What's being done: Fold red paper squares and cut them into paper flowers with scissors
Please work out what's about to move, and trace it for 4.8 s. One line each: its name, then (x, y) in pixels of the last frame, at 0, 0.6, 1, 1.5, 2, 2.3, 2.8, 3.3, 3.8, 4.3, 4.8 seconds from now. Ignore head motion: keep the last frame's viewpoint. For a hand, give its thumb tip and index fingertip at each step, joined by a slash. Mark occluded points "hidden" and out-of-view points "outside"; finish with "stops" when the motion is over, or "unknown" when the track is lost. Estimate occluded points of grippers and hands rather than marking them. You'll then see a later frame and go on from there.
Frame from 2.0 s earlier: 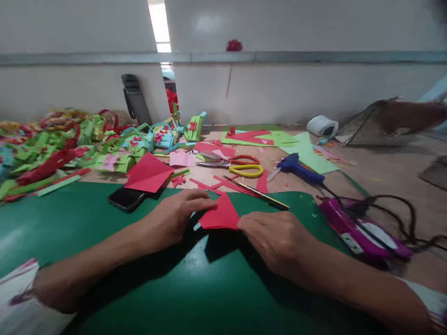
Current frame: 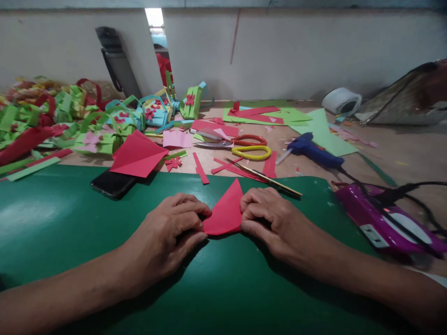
left hand: (205, 232)/(200, 241) (204, 220)/(196, 235) (202, 221)/(197, 232) (205, 218)/(196, 231) (203, 215)/(195, 227) (205, 221)/(199, 225) (205, 215)/(195, 227) (204, 215)/(198, 224) (203, 215)/(191, 224) stops
right hand: (239, 220)/(252, 236) (240, 214)/(249, 228) (238, 214)/(250, 227) (231, 216)/(249, 227) (233, 215)/(247, 226) (234, 215)/(244, 224) (234, 215)/(244, 222) (228, 217)/(241, 220) (231, 213)/(243, 224) (231, 211)/(240, 218) (231, 210)/(238, 217)

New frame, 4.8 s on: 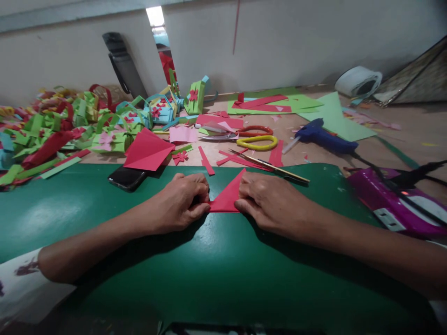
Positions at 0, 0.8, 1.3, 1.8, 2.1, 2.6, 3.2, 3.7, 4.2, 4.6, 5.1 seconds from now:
red paper square: (229, 196) (235, 197) (234, 197) (234, 197) (232, 196) (234, 193) (237, 196) (238, 195) (235, 195) (234, 196) (242, 194)
left hand: (209, 204)/(201, 211) (206, 205)/(199, 212) (206, 204)/(200, 211) (208, 205)/(201, 210) (211, 206)/(207, 207) (211, 210)/(226, 215) (208, 209)/(229, 215) (206, 207)/(241, 215) (190, 208)/(216, 214) (177, 207)/(200, 215) (231, 235)/(234, 227)
right hand: (237, 198)/(244, 205) (249, 204)/(271, 210) (250, 202)/(270, 210) (251, 203)/(263, 212) (251, 196)/(240, 205) (251, 216)/(225, 210) (269, 223)/(248, 217) (283, 212)/(254, 215) (269, 217)/(244, 218) (270, 215)/(243, 218) (279, 216)/(256, 220)

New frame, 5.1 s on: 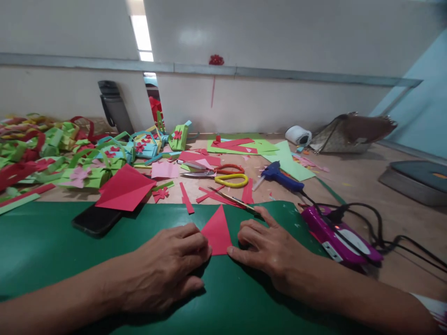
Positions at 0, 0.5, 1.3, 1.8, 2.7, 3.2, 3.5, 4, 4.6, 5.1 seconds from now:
red paper square: (217, 234) (211, 231) (212, 234) (209, 234) (209, 234) (208, 231) (209, 230) (208, 225) (208, 226) (204, 228)
gold-handled craft knife: (239, 203) (238, 203) (248, 219) (247, 245) (246, 256) (233, 255) (233, 262) (238, 224) (232, 245) (231, 244)
left hand: (206, 282)/(210, 271) (202, 253)/(202, 254) (204, 243)/(199, 253) (200, 243)/(196, 254) (208, 249)/(210, 258) (207, 247)/(211, 258) (205, 245)/(210, 255) (205, 243)/(204, 241) (199, 237)/(203, 242) (201, 239)/(203, 244)
right hand: (250, 255)/(230, 260) (247, 204)/(253, 211) (262, 228)/(249, 218) (269, 244)/(255, 246) (290, 265)/(253, 258) (278, 265)/(243, 258) (276, 271)/(245, 268) (263, 227)/(250, 231) (263, 245)/(244, 250) (261, 243)/(238, 246)

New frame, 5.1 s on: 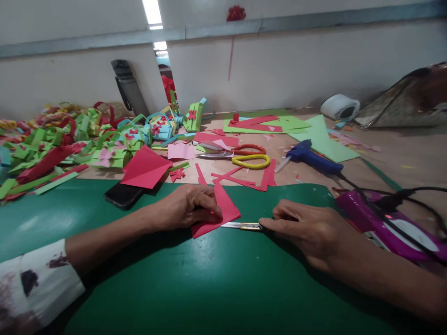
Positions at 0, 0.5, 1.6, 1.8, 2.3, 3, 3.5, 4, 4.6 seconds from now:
red paper square: (221, 208) (220, 209) (220, 209) (220, 209) (223, 205) (222, 201) (222, 198) (224, 200) (231, 208)
gold-handled craft knife: (250, 226) hidden (228, 238) (216, 252) (261, 173) (252, 174) stops
red paper offcut strip: hidden hidden hidden hidden (229, 222) (222, 218) (223, 172) stops
left hand: (218, 218)/(220, 223) (218, 220)/(220, 224) (218, 218)/(222, 224) (218, 218)/(222, 223) (216, 227)/(209, 222) (214, 227)/(216, 198) (204, 203)/(206, 211) (199, 196)/(201, 201) (228, 209)/(223, 219)

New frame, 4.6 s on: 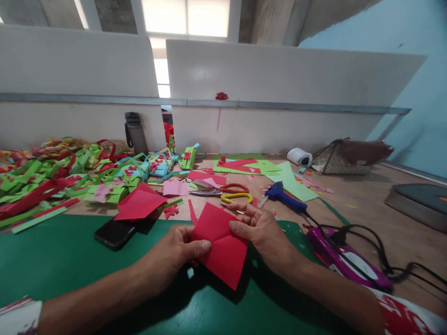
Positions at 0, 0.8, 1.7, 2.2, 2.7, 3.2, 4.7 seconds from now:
red paper square: (221, 244) (226, 222) (218, 227) (221, 235) (214, 238) (216, 242) (216, 253)
left hand: (218, 244)/(214, 255) (189, 212)/(191, 217) (205, 218)/(211, 218) (211, 225)/(214, 229) (206, 221)/(206, 228) (190, 230)/(198, 229) (197, 253)/(204, 232)
right hand: (225, 221)/(227, 208) (242, 204)/(240, 200) (234, 232)/(234, 203) (236, 226)/(232, 201) (244, 229)/(233, 209) (238, 255)/(225, 254) (233, 250)/(221, 228)

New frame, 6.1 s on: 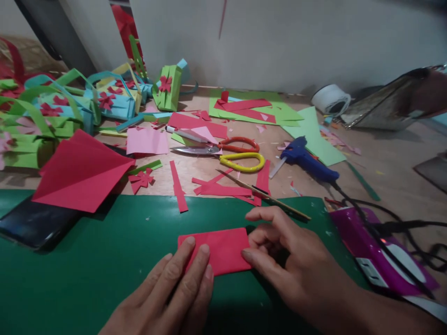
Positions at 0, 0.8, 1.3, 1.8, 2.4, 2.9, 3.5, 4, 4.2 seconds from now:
red paper square: (217, 251) (224, 277) (211, 254) (214, 255) (211, 248) (215, 242) (211, 242) (213, 247) (216, 251)
left hand: (190, 296)/(214, 274) outside/(229, 320) (185, 280)/(200, 279) (188, 283)/(198, 295) (183, 241)/(190, 223) (190, 269)/(204, 241) (207, 296)/(224, 270) (203, 297)/(221, 276) (199, 295)/(224, 282)
right hand: (250, 244)/(244, 222) outside/(234, 332) (249, 268)/(241, 283) (243, 253)/(236, 257) (239, 232)/(232, 194) (239, 233)/(230, 221) (237, 235)/(235, 253) (241, 240)/(228, 224) (242, 243)/(240, 257)

